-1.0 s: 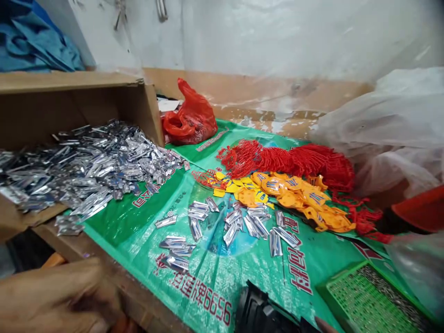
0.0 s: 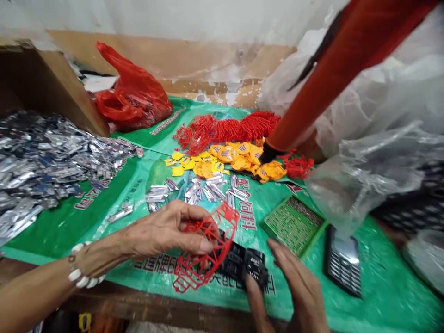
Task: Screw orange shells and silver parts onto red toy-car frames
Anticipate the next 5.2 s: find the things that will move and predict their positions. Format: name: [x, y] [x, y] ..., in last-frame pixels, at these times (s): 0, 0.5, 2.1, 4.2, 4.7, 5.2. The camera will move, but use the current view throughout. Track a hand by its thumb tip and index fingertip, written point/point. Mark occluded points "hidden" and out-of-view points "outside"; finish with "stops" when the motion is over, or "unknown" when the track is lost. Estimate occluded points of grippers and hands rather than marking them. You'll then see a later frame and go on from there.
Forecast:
red toy-car frame: [207, 246] [211, 305] hidden hidden hidden hidden
red toy-car frame: hidden hidden hidden hidden [190, 137] [205, 202]
left hand: [216, 253]/[217, 250] [224, 281]/[226, 254] outside [187, 189]/[189, 190] [191, 145]/[189, 142] [182, 210]/[183, 216]
right hand: [258, 276]/[282, 253] outside/[235, 303] unknown

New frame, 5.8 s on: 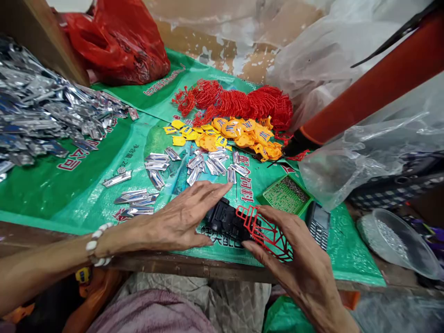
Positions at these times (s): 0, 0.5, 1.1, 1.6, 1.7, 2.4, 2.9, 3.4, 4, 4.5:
black toy-car chassis: [229, 222] [225, 223] [227, 225] [228, 225] [232, 227] [227, 229] [243, 233] [239, 228] [221, 225] [230, 226]
red toy-car frame: [264, 233] [227, 219] [227, 220] [238, 220] [243, 223] [238, 225] [241, 228] [236, 225] [232, 225] [229, 223]
orange car shell with blue stripes: hidden hidden hidden hidden hidden [214, 141] [203, 141] [273, 185] [273, 240] [275, 244]
left hand: [213, 239]/[237, 186] [219, 232]/[235, 182] [219, 230]/[234, 178] [231, 230]/[239, 226] [231, 230]/[237, 224] [234, 242]/[248, 213] [235, 245]/[235, 219] [227, 236]/[239, 214] [225, 233]/[239, 211] [226, 238]/[233, 183]
right hand: [247, 237]/[256, 211] [218, 230]/[223, 207] [215, 245]/[217, 196] [219, 241]/[243, 190] [228, 241]/[253, 199] [244, 244]/[263, 207] [200, 149]/[205, 147] [274, 189]/[274, 195] [280, 251]/[274, 236] [269, 246]/[274, 220]

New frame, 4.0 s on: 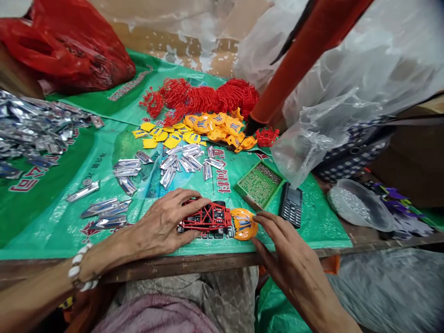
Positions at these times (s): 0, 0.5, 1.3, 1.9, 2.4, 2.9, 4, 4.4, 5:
black toy-car chassis: [206, 220] [200, 219] [199, 223] [197, 222] [190, 224] [190, 222] [200, 218] [207, 219] [212, 220]
red toy-car frame: [207, 217] [201, 216] [191, 224] [205, 222] [196, 222] [195, 221] [202, 217] [209, 216] [216, 219]
orange car shell with blue stripes: [243, 224] [241, 227] [191, 219] [181, 215] [170, 217] [174, 218] [178, 213] [189, 214] [204, 217]
left hand: [201, 227]/[212, 203] [202, 231]/[198, 177] [200, 229]/[198, 175] [198, 246]/[188, 173] [192, 236]/[185, 170] [188, 232]/[186, 179] [186, 236]/[202, 190] [195, 239]/[212, 188] [211, 238]/[231, 191]
right hand: [253, 234]/[249, 220] [240, 231]/[245, 206] [212, 229]/[192, 211] [186, 235]/[188, 200] [176, 235]/[183, 200] [172, 233]/[180, 201] [201, 230]/[199, 201] [201, 228]/[205, 198] [205, 228]/[229, 180]

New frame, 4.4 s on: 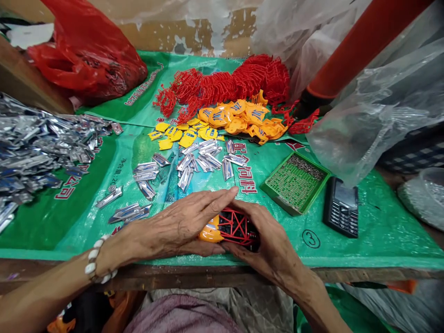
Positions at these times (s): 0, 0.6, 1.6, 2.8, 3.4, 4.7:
black toy-car chassis: [231, 229] [238, 232] [233, 231] [228, 232] [220, 229] [199, 223]
red toy-car frame: [234, 226] [243, 231] [237, 228] [231, 229] [227, 227] [195, 223]
orange car shell with blue stripes: [210, 228] [224, 235] [212, 231] [207, 233] [204, 223] [213, 217]
left hand: [219, 252]/[236, 194] [239, 255]/[262, 200] unknown
right hand: [225, 238]/[228, 204] [229, 237]/[256, 182] [223, 239]/[249, 184] [219, 247]/[240, 186] [208, 237]/[233, 184] [211, 240]/[209, 223]

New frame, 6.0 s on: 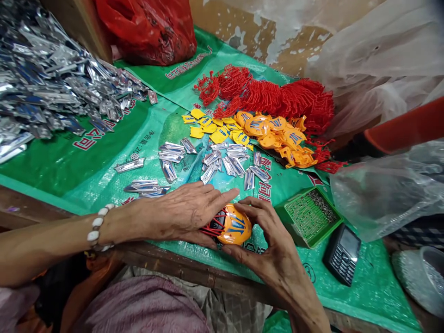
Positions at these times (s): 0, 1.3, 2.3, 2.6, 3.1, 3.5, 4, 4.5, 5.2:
small yellow roof piece: hidden hidden hidden hidden hidden hidden hidden [218, 132] [253, 177]
left hand: [219, 248]/[234, 199] [227, 242]/[233, 205] [230, 243]/[243, 206] [228, 243]/[240, 205] [232, 243]/[242, 206] [232, 243]/[242, 207] [238, 255]/[242, 209] [239, 255]/[236, 210] [236, 258]/[235, 204]
right hand: [224, 241]/[233, 209] [249, 229]/[240, 231] [257, 227]/[247, 241] [257, 230]/[247, 241] [326, 216]/[311, 217] outside [245, 152]/[246, 162] [210, 140]/[216, 134] [259, 165]/[255, 169]

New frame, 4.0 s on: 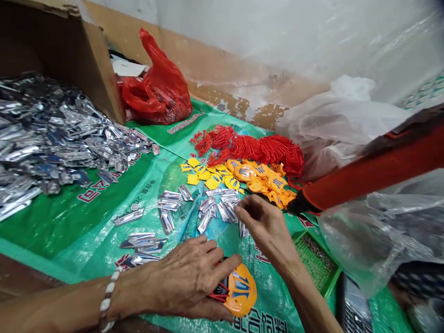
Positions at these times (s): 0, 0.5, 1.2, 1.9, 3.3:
black toy-car chassis: [222, 289] [222, 283] [221, 282] [206, 288] [208, 286]
red toy-car frame: [220, 290] [219, 284] [218, 281] [202, 290] [197, 282]
orange car shell with blue stripes: [240, 289] [239, 286] [238, 285] [228, 302] [232, 299]
small yellow roof piece: hidden [211, 178] [245, 230] [203, 274] [206, 277]
left hand: [239, 327]/[238, 263] [240, 327]/[232, 264] [237, 332]/[231, 258] [200, 308]/[213, 248] [204, 296]/[217, 234]
right hand: [236, 203]/[238, 211] [205, 186]/[210, 179] [248, 221]/[246, 221] [211, 265]/[200, 265] [203, 290]/[200, 271]

